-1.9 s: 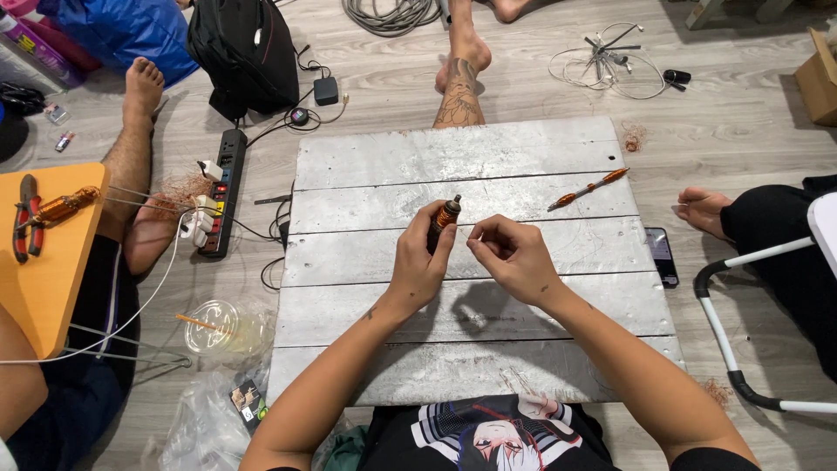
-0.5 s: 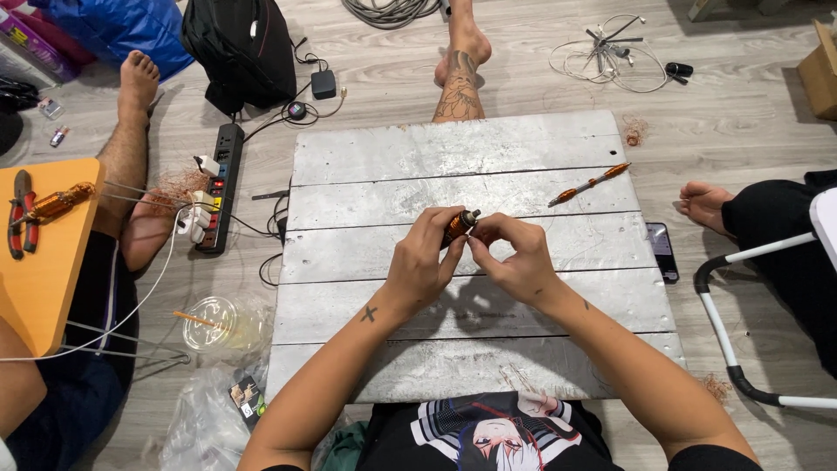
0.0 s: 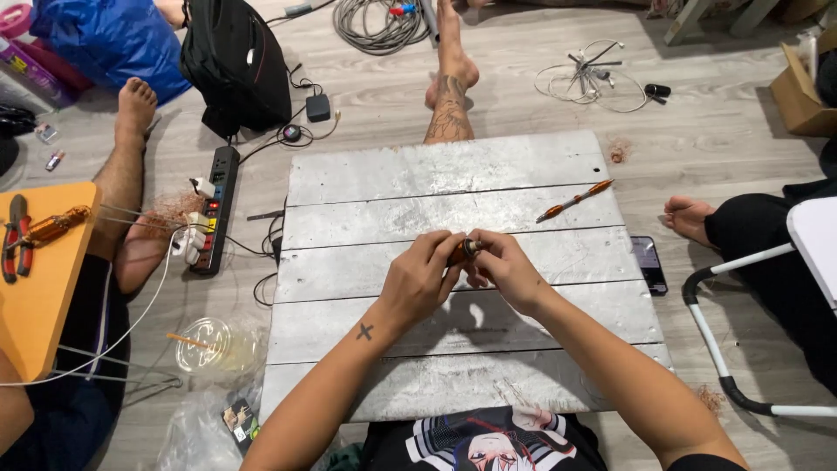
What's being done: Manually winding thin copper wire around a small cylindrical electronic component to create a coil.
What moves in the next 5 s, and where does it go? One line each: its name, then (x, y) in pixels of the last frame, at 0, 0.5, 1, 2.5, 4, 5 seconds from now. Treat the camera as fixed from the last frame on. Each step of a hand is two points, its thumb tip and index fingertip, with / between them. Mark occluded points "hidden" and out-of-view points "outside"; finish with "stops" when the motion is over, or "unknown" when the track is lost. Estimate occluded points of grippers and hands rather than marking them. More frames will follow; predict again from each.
small cylindrical motor armature with copper winding: (460, 253) (470, 262) (436, 242) (441, 247) (435, 245) (442, 257)
left hand: (461, 258)/(462, 230) (467, 264)/(472, 241) (446, 248)/(444, 226) (452, 252)/(454, 231) (445, 251)/(445, 229) (449, 264)/(449, 240)
right hand: (470, 259)/(459, 261) (466, 250)/(466, 274) (472, 257)/(456, 246) (460, 272)/(456, 261) (467, 249)/(455, 247) (456, 264)/(450, 272)

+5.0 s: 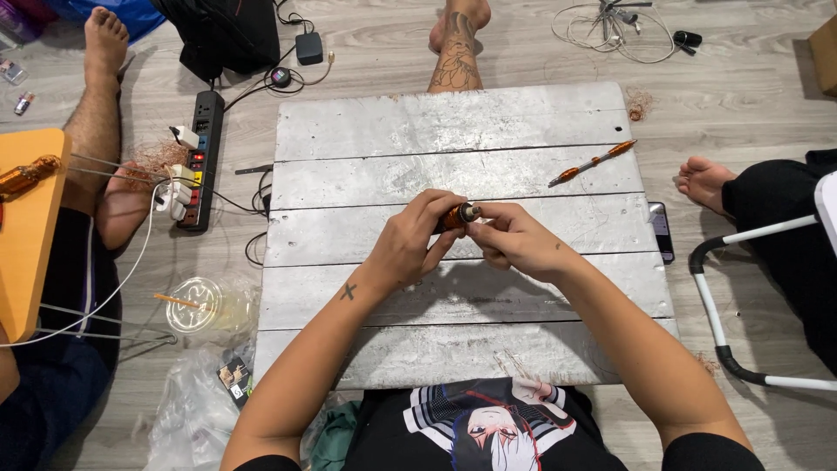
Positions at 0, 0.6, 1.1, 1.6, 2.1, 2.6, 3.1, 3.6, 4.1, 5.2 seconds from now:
left hand: (460, 226)/(462, 198) (454, 222)/(456, 195) (454, 211)/(457, 187) (461, 210)/(474, 198) (459, 211)/(470, 204) (462, 211)/(476, 210) (468, 214)/(475, 221) (459, 211)/(463, 208) (454, 211)/(455, 199) (452, 210)/(450, 200)
right hand: (468, 225)/(462, 234) (476, 232)/(474, 234) (468, 239)/(468, 225) (467, 222)/(470, 213) (467, 221)/(466, 222) (473, 222)/(470, 219) (473, 222)/(481, 227) (482, 211)/(477, 208) (472, 210)/(467, 206) (464, 224)/(460, 215)

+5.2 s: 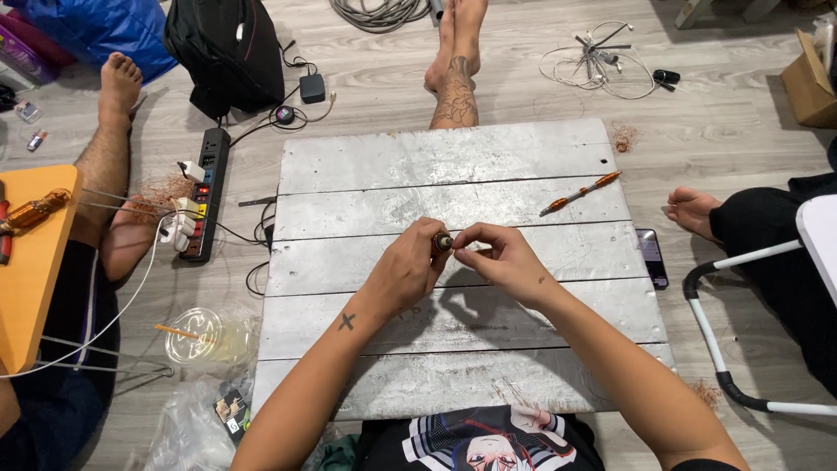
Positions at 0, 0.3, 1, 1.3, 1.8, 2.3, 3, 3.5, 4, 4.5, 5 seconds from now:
small cylindrical motor armature with copper winding: (441, 245) (441, 244) (439, 242) (439, 241) (439, 241) (439, 237) (441, 239) (440, 238) (433, 235) (426, 231) (424, 230)
right hand: (460, 255)/(456, 247) (456, 257)/(455, 247) (456, 264)/(454, 258) (460, 260)/(456, 242) (462, 254)/(457, 246) (453, 259)/(456, 255) (465, 241)/(456, 237) (469, 245)/(453, 237) (470, 247)/(463, 244) (473, 244)/(467, 242) (466, 251)/(483, 266)

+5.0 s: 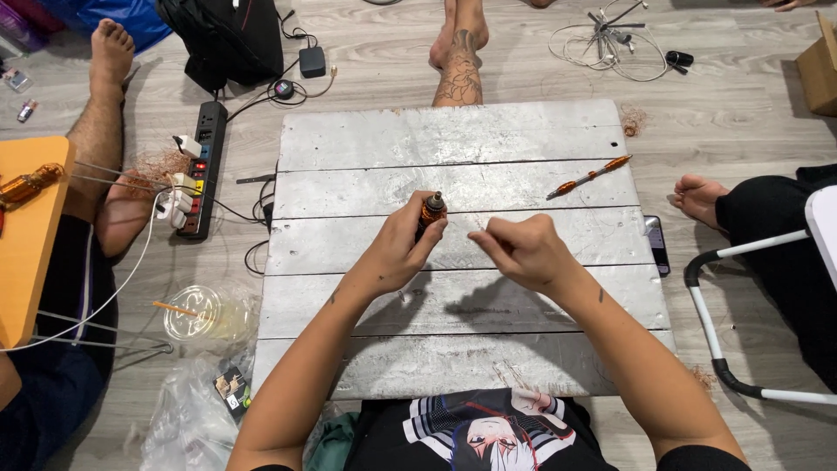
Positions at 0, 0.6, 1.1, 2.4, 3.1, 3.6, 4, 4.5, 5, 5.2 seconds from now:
small cylindrical motor armature with copper winding: (432, 212) (415, 203) (392, 208) (430, 228) (454, 249) (443, 241) (441, 223) (445, 255) (436, 225) (430, 217)
left hand: (444, 219)/(446, 214) (425, 209)/(432, 206) (406, 197)/(414, 195) (450, 235)/(447, 237) (444, 269)/(452, 232) (459, 258)/(449, 218) (442, 244)/(432, 222) (441, 274)/(443, 256) (443, 243)/(434, 237) (433, 231)/(428, 229)
right hand: (475, 234)/(492, 250) (488, 231)/(525, 255) (521, 223)/(542, 238) (469, 246)/(461, 196) (473, 244)/(472, 246) (465, 241)/(468, 243) (463, 238)/(461, 240) stops

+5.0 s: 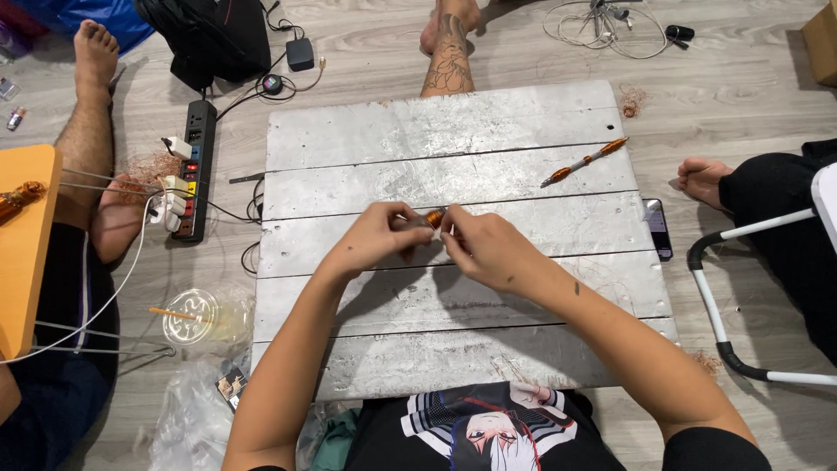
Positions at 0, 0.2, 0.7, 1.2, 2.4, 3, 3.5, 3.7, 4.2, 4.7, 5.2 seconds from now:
small cylindrical motor armature with copper winding: (425, 221) (418, 213) (425, 248) (436, 263) (416, 207) (441, 258) (421, 241) (437, 279) (419, 225) (352, 183) (119, 29)
left hand: (432, 240)/(424, 233) (421, 227)/(417, 225) (425, 260)/(423, 259) (439, 273)/(423, 264) (428, 225)/(411, 204) (447, 275)/(434, 254) (425, 261)/(414, 227) (435, 295)/(430, 260) (430, 237)/(431, 228) (366, 191)/(373, 177) outside
right hand: (447, 238)/(449, 237) (451, 233)/(451, 234) (458, 239)/(451, 240) (450, 236)/(450, 237) (456, 222)/(449, 222) (459, 230)/(455, 227) (454, 243)/(456, 243) (451, 233)/(451, 232) (444, 244)/(444, 245) (476, 217)/(468, 196) (509, 192)/(494, 180)

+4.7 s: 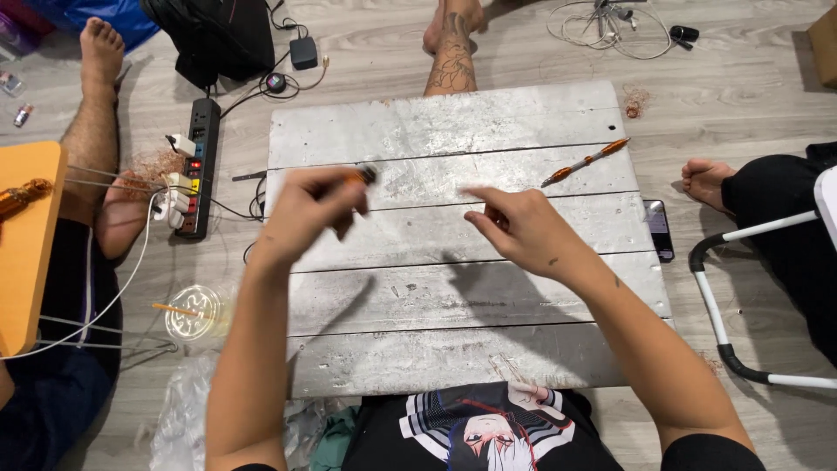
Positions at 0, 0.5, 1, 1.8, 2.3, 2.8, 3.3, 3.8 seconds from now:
small cylindrical motor armature with copper winding: (349, 181) (118, 26) outside (22, 26) (418, 178) (436, 220) (428, 210) (447, 263)
left hand: (364, 188)/(371, 174) outside outside outside (442, 190)/(432, 167) (451, 236)/(446, 214) (437, 227)/(423, 203) (447, 278)/(435, 244)
right hand: (472, 214)/(465, 194) (506, 190)/(490, 178) (524, 187)/(514, 183) (563, 230)/(607, 231) (432, 212)/(434, 187) (459, 223)/(465, 228) (453, 237)/(455, 237) (456, 224)/(458, 222)

